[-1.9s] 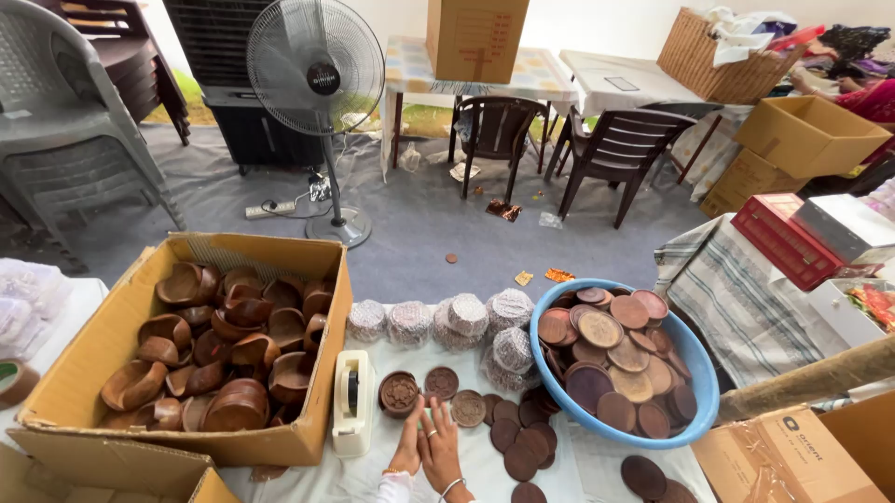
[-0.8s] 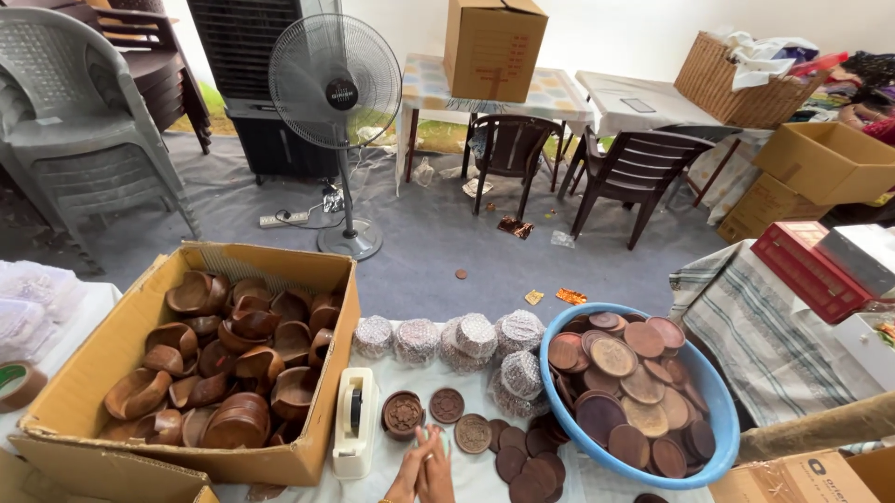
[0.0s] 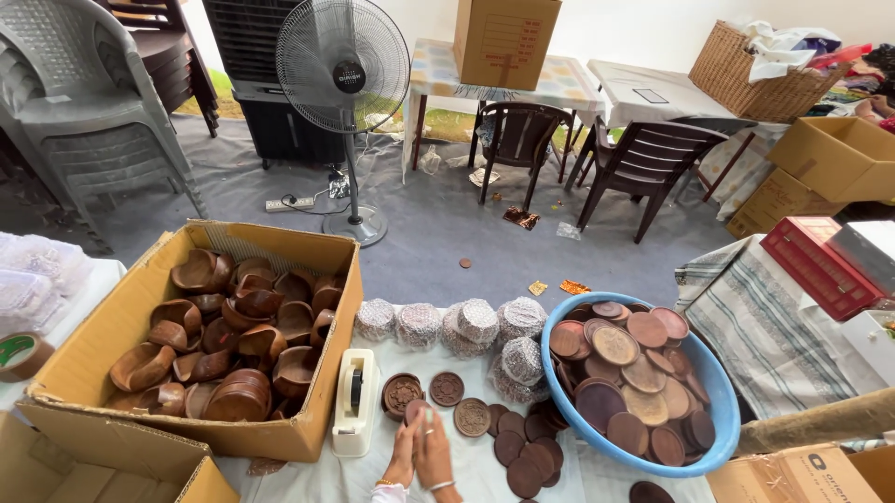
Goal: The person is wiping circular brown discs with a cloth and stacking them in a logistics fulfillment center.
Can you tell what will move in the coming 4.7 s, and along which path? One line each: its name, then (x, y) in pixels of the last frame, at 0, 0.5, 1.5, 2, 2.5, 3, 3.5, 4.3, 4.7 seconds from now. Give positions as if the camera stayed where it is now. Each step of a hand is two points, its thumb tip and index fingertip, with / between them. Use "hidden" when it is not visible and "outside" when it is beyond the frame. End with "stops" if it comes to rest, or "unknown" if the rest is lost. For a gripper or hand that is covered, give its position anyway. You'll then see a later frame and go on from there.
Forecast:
round brown wooden disc: (417, 412) (416, 423) hidden hidden hidden hidden hidden (438, 447) (437, 431)
small light green cloth: (438, 411) (439, 417) (445, 414) (446, 421) (455, 417) stops
left hand: (421, 413)/(428, 410) (432, 420)/(435, 410) (435, 423)/(442, 419) (433, 428)/(440, 427) (437, 424)/(445, 423) (446, 429)/(453, 429) (436, 411)/(444, 407) (439, 415)/(458, 418) (443, 428)/(454, 429)
right hand: (420, 427)/(423, 404) (409, 434)/(410, 404) (419, 435)/(416, 407) (419, 435)/(416, 410) (424, 426)/(428, 396) (431, 424)/(428, 401) (424, 425)/(422, 397) (443, 408)/(434, 395) (429, 426)/(423, 411)

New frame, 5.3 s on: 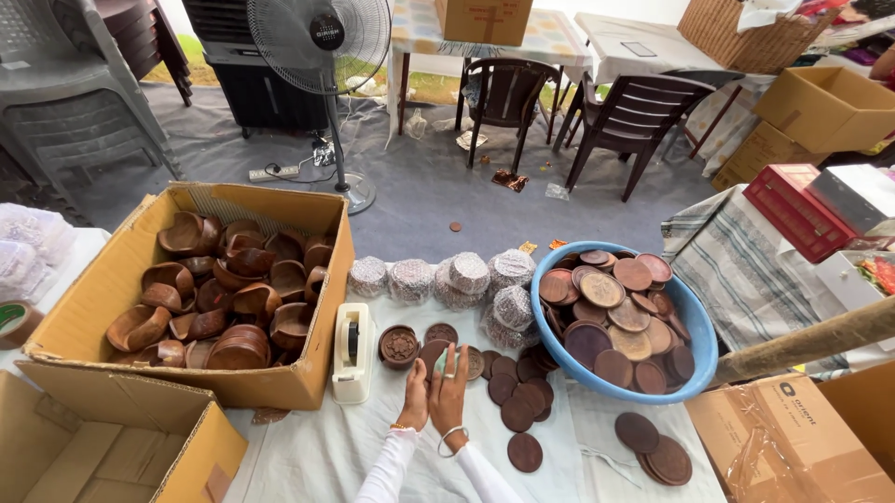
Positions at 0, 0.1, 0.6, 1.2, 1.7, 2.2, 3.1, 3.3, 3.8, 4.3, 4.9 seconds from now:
round brown wooden disc: (434, 359) (433, 362) (432, 384) (444, 400) (431, 394) (427, 394) (422, 375) (427, 398) (430, 400) (428, 392) (398, 345)
small light green cloth: (443, 363) (445, 357) (448, 364) (448, 367) (445, 366) (447, 366) (445, 370) (448, 383) (457, 412) stops
left hand: (419, 357)/(434, 352) (421, 356)/(433, 353) (421, 362)/(433, 365) (435, 367)/(448, 376) (431, 376)/(438, 372) (415, 361)/(435, 361) (402, 358)/(430, 357) (419, 369)/(436, 375) (433, 417)/(439, 400) (441, 406)/(420, 368) (416, 357)/(390, 325)
right hand: (437, 369)/(450, 344) (443, 359)/(455, 334) (436, 360)/(430, 348) (440, 367)/(431, 360) (442, 367)/(448, 345) (421, 383)/(417, 362) (431, 375)/(431, 353) (428, 386)/(422, 367) (466, 399)/(463, 384) (464, 405)/(463, 390) (463, 406)/(461, 391)

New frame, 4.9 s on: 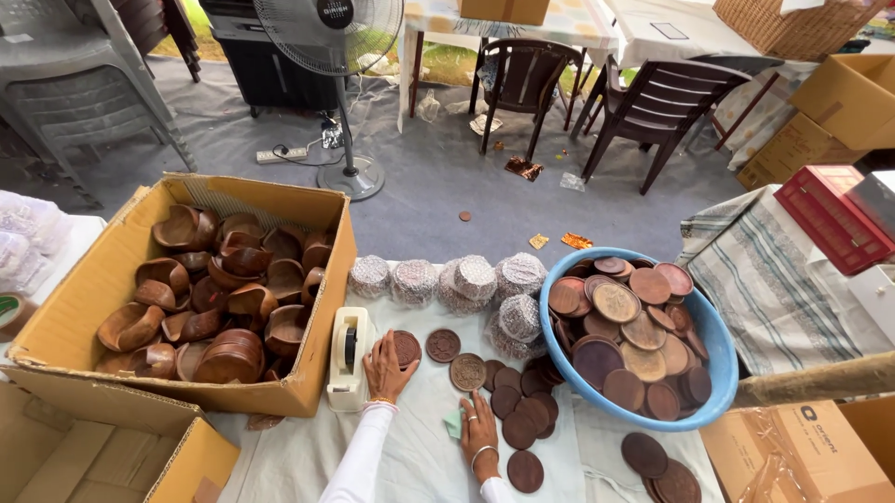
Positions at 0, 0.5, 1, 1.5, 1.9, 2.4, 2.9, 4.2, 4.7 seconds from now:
carved round brown wooden disc: (442, 345) (442, 345) (442, 345) (449, 349) (432, 391) (424, 397) (430, 416) (421, 414) (417, 416)
small light green cloth: (454, 423) (454, 425) (456, 429) (458, 427) (457, 422) (456, 394) (446, 390) (425, 393) (418, 398)
left hand: (417, 361)/(392, 327) (426, 374)/(419, 343) (437, 378)/(412, 341) (466, 375)/(460, 339) (446, 413)/(444, 378) (430, 398)/(429, 385) (432, 416)/(431, 403) (429, 422)/(422, 405) (423, 423)/(415, 407)
right hand: (464, 414)/(462, 398) (464, 416)/(463, 400) (465, 419)/(465, 402) (470, 420)/(468, 404) (465, 420)/(456, 399) (467, 392)/(477, 374) (457, 385)/(459, 371) (435, 391)/(434, 381) (429, 391)/(434, 380)

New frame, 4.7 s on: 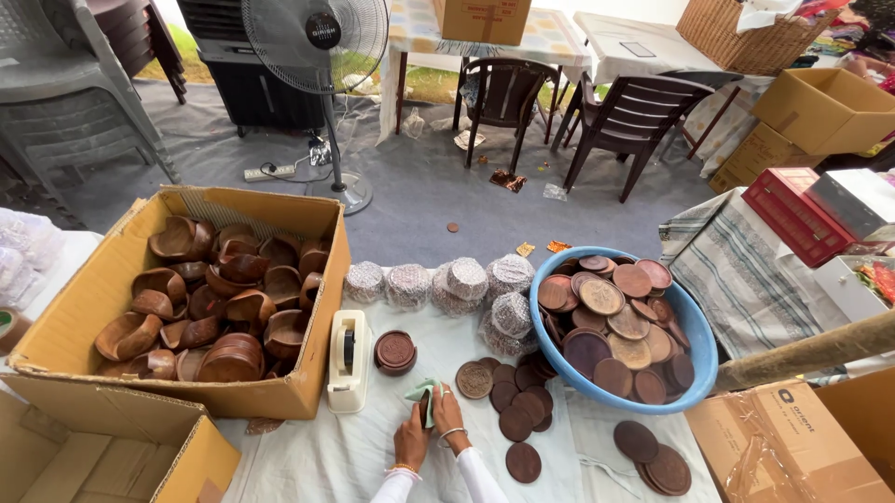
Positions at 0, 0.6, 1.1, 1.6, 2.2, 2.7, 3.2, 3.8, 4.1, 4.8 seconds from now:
carved round brown wooden disc: (424, 408) hidden hidden hidden (426, 414) (429, 412) (427, 413) (428, 411) (428, 410) (428, 383)
small light green cloth: (422, 394) (440, 386) (429, 380) (430, 398) (429, 396) (432, 399) (431, 403) (437, 395) (436, 397) (445, 397)
left hand: (429, 417)/(421, 402) (435, 401)/(435, 405) (432, 400)/(427, 389) (425, 409)/(424, 397) (427, 412)/(425, 403) (431, 410)/(426, 401) (428, 416)/(425, 402) (430, 405)/(426, 405) (431, 412)/(425, 399) (432, 382)/(423, 374)
right hand: (433, 386)/(437, 377) (423, 395)/(420, 383) (416, 382)/(417, 379) (419, 400)/(417, 388) (435, 384)/(428, 382) (436, 385)/(430, 382) (436, 382)/(431, 383) (425, 398)/(422, 382) (443, 383)/(438, 382) (448, 392)/(452, 378)

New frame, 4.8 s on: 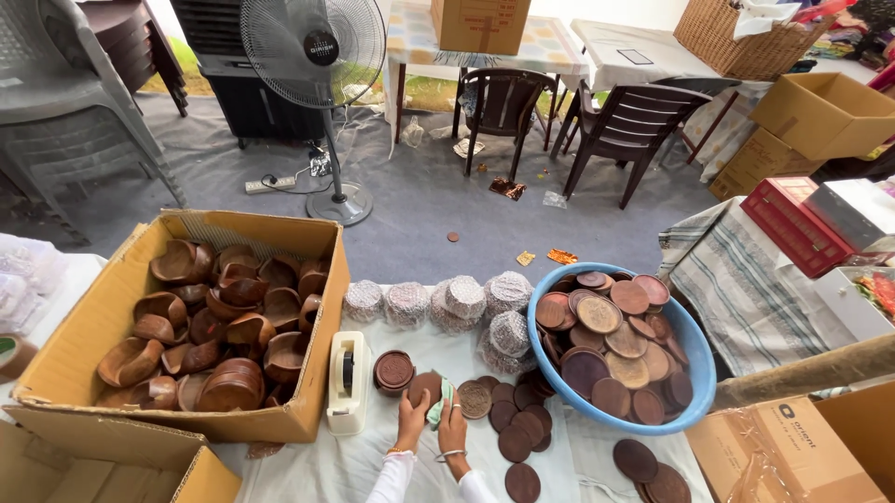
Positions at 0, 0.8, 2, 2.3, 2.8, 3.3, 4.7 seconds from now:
carved round brown wooden disc: (424, 388) (417, 374) (435, 418) (418, 392) (419, 417) hidden (419, 398)
left hand: (428, 388)/(419, 379) (417, 373)/(423, 370) (433, 404)/(444, 403) (419, 394)/(429, 387) (414, 392)/(424, 390) (422, 398)/(428, 395) (408, 394)/(420, 380)
right hand: (444, 398)/(448, 383) (437, 392)/(450, 370) (436, 387)/(427, 389) (424, 404)/(429, 381) (426, 391)/(429, 367) (418, 419)/(418, 390) (428, 393)/(433, 369)

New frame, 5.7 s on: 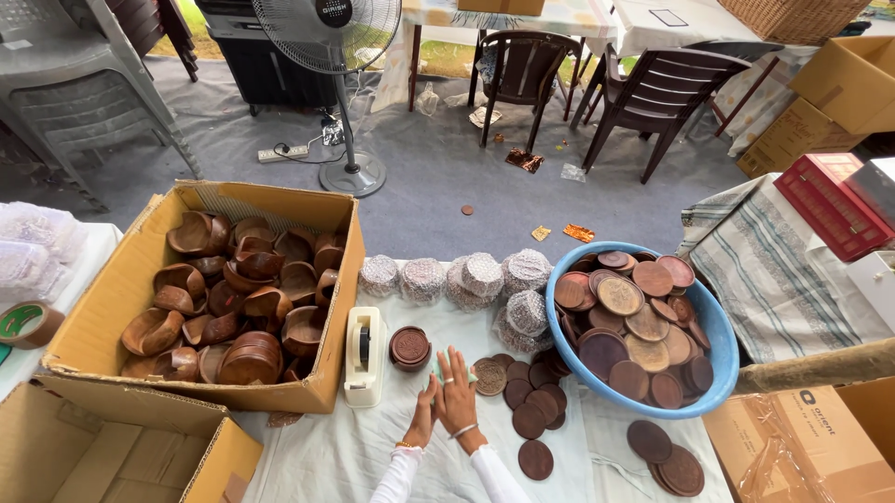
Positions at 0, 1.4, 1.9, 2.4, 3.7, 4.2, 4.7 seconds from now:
carved round brown wooden disc: hidden (455, 401) hidden hidden (437, 370) (438, 378) (433, 385)
left hand: (429, 375)/(446, 375) (468, 408)/(464, 384) (455, 407)/(450, 391) (454, 412)/(450, 398) (410, 346)/(455, 343) (408, 357)/(448, 351) (419, 359)/(450, 358)
right hand: (435, 378)/(443, 351) (463, 371)/(464, 357) (439, 381)/(441, 363) (440, 392)/(443, 370) (457, 380)/(463, 365) (429, 396)/(427, 368) (439, 392)/(433, 372)

